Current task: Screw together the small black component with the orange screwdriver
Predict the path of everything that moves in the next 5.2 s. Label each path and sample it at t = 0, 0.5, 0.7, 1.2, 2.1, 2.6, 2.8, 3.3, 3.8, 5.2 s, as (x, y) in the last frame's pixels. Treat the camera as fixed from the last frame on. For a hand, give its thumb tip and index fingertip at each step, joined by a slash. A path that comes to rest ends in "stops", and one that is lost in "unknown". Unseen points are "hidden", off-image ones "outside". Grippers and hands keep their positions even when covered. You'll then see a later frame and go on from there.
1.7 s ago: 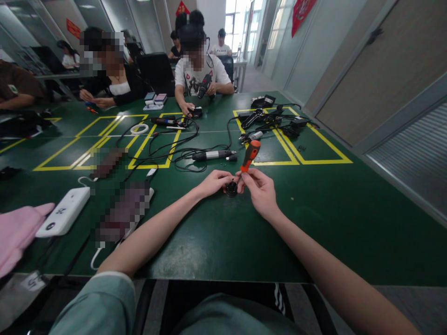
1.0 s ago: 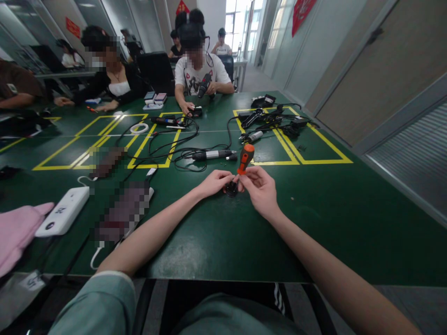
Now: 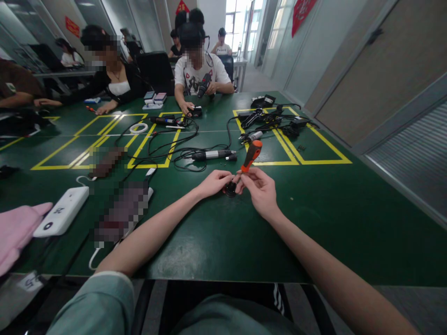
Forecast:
right hand: (240, 174)/(239, 174) (241, 174)/(239, 179) (237, 176)/(243, 175) (236, 177)/(244, 166) (238, 177)/(241, 169) (239, 178)/(247, 165) (240, 178)/(238, 167) (242, 178)/(250, 165) (241, 177)/(240, 170) (241, 178)/(247, 164)

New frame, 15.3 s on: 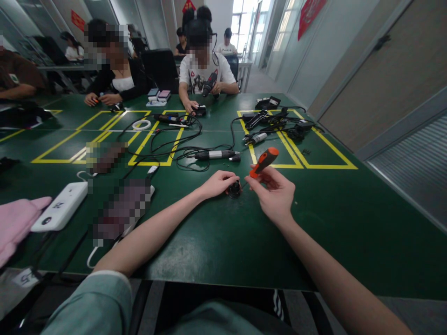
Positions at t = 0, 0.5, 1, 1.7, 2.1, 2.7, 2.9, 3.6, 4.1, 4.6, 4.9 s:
right hand: (244, 178)/(249, 171) (244, 179)/(249, 170) (246, 178)/(251, 165) (243, 177)/(250, 166) (243, 177)/(252, 167) (243, 178)/(251, 169) (242, 179)/(251, 168) (244, 178)/(247, 169) (245, 176)/(252, 161) (243, 177)/(250, 167) (242, 178)/(248, 170)

